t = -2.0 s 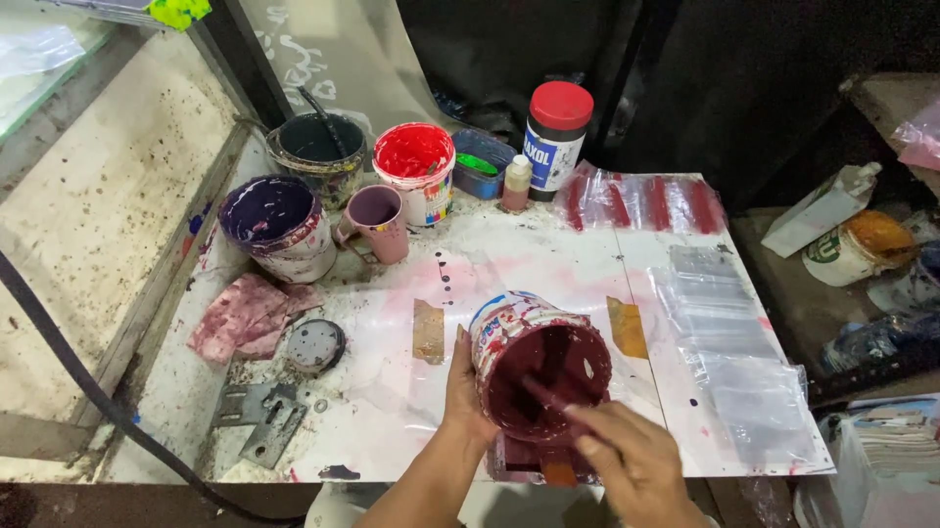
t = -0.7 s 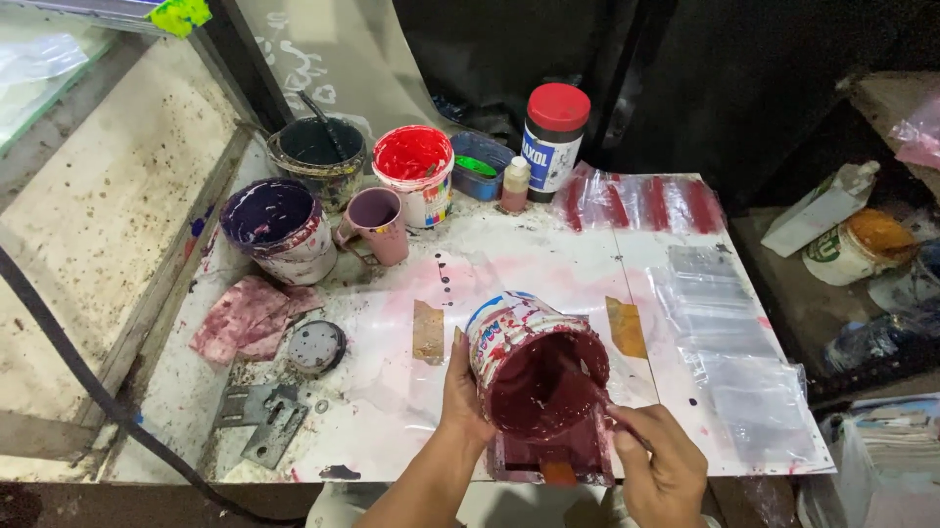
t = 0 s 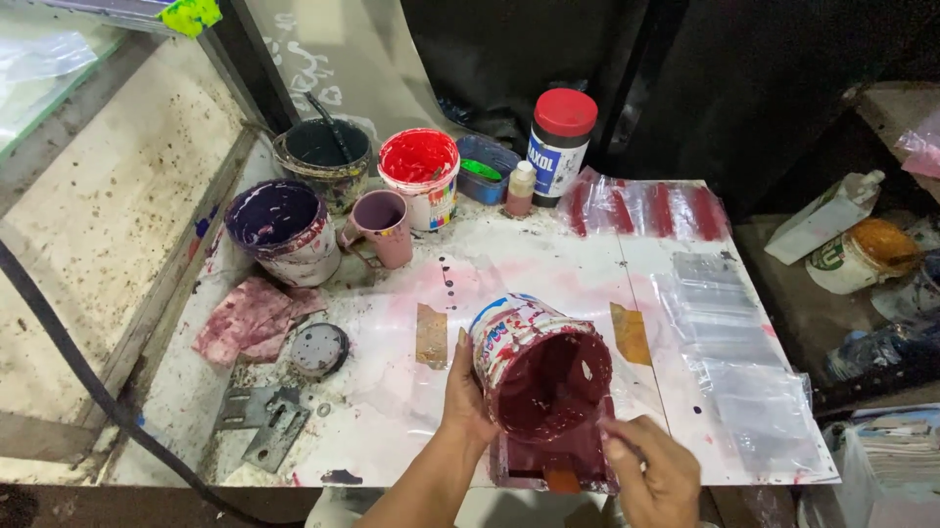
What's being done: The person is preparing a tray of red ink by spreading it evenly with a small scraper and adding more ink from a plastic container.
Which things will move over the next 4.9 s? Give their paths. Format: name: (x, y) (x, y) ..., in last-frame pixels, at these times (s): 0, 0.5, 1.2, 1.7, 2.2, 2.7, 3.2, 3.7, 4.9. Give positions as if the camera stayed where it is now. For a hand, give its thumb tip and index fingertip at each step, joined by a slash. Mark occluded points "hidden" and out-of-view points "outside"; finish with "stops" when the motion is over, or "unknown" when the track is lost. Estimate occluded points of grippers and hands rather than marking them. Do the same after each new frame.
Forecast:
ink-coated stirring stick: (605, 421) (603, 405) (605, 431) (610, 422) (579, 428) (608, 420) (601, 406) (589, 430) (559, 441)
right hand: (611, 442)/(602, 423) (630, 437)/(620, 413) (615, 452)/(606, 434) (635, 453)/(626, 431) (607, 460)/(588, 442) (618, 436)/(607, 420) (628, 457)/(621, 425) (604, 463)/(591, 438) (577, 478)/(564, 453)

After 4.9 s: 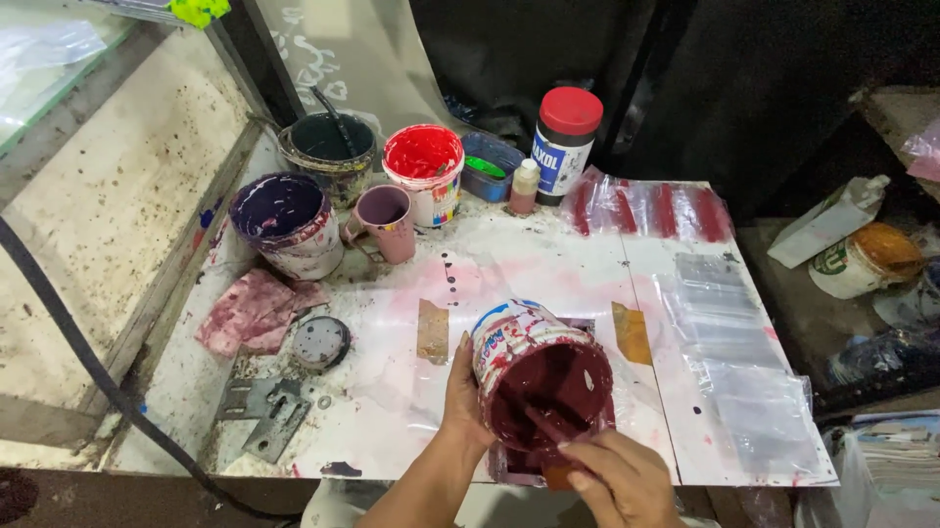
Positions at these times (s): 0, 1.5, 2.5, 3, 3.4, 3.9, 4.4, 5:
ink-coated stirring stick: (558, 436) (589, 414) (604, 404) (588, 425) (606, 436) (592, 442) (594, 425) (571, 439)
right hand: (575, 472)/(563, 447) (628, 453)/(612, 425) (619, 436)/(612, 412) (634, 462)/(618, 440) (630, 455)/(620, 441) (653, 482)/(631, 464) (623, 458)/(614, 446) (596, 475)/(588, 451)

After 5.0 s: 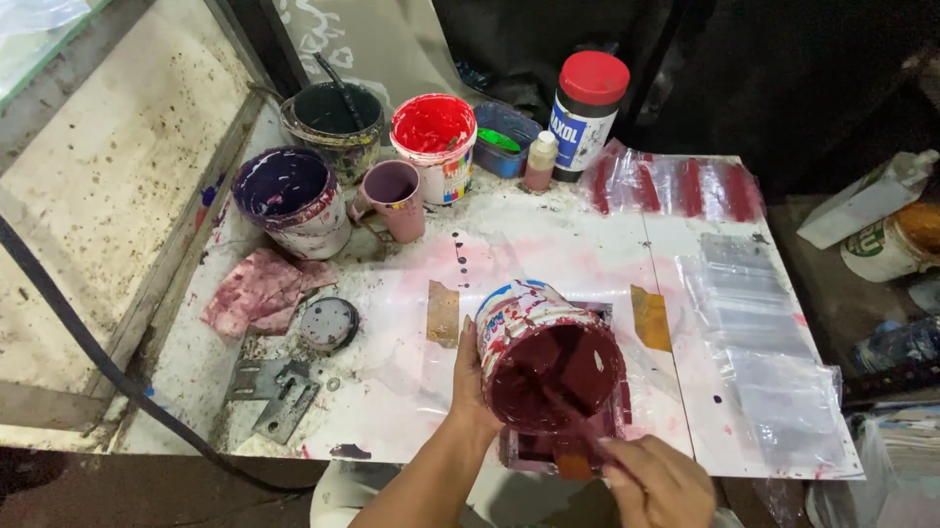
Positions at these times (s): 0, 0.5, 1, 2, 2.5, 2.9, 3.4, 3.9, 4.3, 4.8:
ink-coated stirring stick: (585, 431) (571, 431) (569, 422) (593, 445) (619, 407) (631, 392) (613, 417) (618, 413) (601, 407) (621, 393)
right hand: (610, 470)/(602, 444) (602, 466)/(591, 452) (610, 477)/(595, 449) (646, 482)/(626, 466) (649, 450)/(642, 425) (651, 429)/(647, 405) (639, 443)/(625, 422) (632, 435)/(626, 415) (616, 439)/(608, 421) (630, 425)/(630, 405)

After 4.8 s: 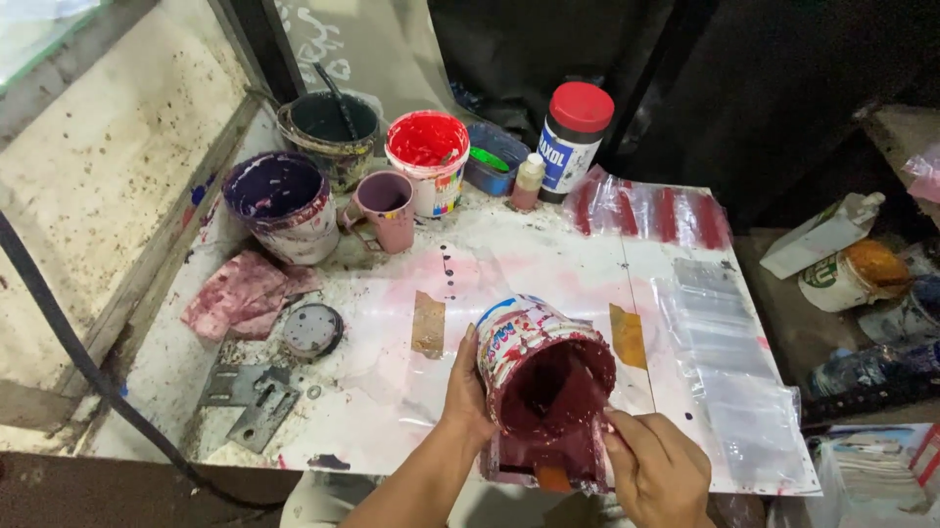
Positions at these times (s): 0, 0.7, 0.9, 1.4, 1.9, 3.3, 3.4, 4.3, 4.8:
paint-splattered plastic tub of dark red ink: (545, 367) (537, 362) (535, 360) (520, 344) (502, 334) (487, 337) stops
ink-coated stirring stick: (602, 402) (595, 416) (606, 422) (614, 405) (638, 358) (596, 384) (596, 380) (593, 385) (605, 382)
left hand: (477, 326)/(502, 329) (463, 322)/(501, 323) (464, 321)/(502, 321) (449, 313)/(485, 306) (433, 315)/(428, 293) (417, 317)/(451, 306) stops
right hand: (610, 433)/(611, 414) (658, 477)/(635, 461) (643, 469)/(634, 449) (646, 452)/(637, 433) (725, 402)/(706, 398) (627, 411)/(623, 399) (625, 408)/(620, 395) (626, 410)/(623, 397) (650, 414)/(644, 399)

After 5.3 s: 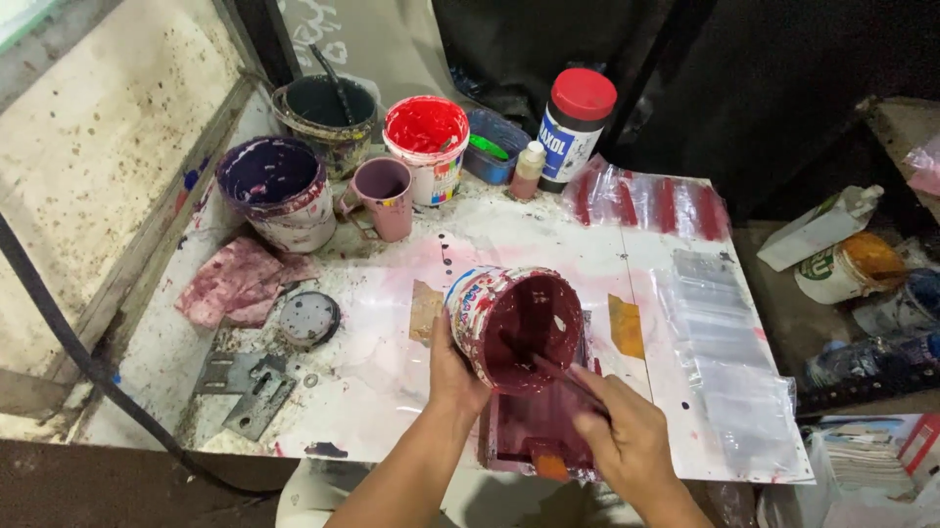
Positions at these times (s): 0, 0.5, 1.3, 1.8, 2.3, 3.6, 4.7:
paint-splattered plastic tub of dark red ink: (514, 329) (538, 286) (540, 212) (526, 210) stops
ink-coated stirring stick: (558, 374) (582, 334) (567, 196) stops
left hand: (443, 309)/(482, 295) (464, 276)/(511, 261) (492, 223)/(498, 223) (485, 228)/(490, 222) (436, 319)/(439, 301) (519, 455)/(497, 382) (510, 470)/(498, 390)
right hand: (582, 409)/(576, 369) (563, 340)/(550, 317) (570, 250)/(564, 219) (557, 245)/(556, 220) (625, 366)/(619, 365) (545, 475)/(545, 442) (546, 448)/(554, 452)

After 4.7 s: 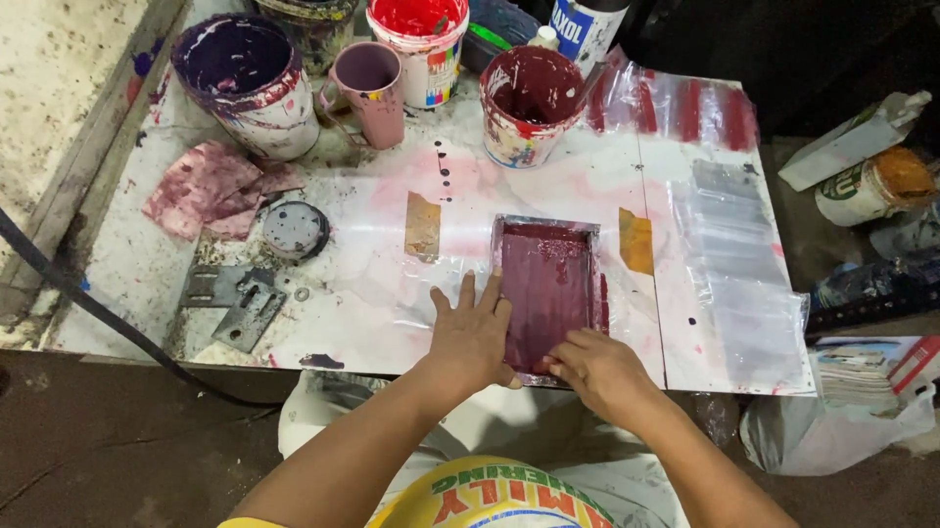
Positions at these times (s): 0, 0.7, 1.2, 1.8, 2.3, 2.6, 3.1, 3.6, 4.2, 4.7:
small orange scraper: (555, 362) (565, 252) (567, 246) (563, 248) (562, 245) (568, 236) (572, 237) (560, 244) (551, 248) (555, 265)
right hand: (550, 363)/(557, 367) (559, 246)/(558, 242) (564, 245)/(566, 230) (559, 258)/(562, 246) (555, 256)/(560, 246) (562, 249)/(567, 238) (567, 243)/(568, 225) (557, 246)/(558, 241) (553, 249)/(557, 249) (555, 262)/(563, 272)

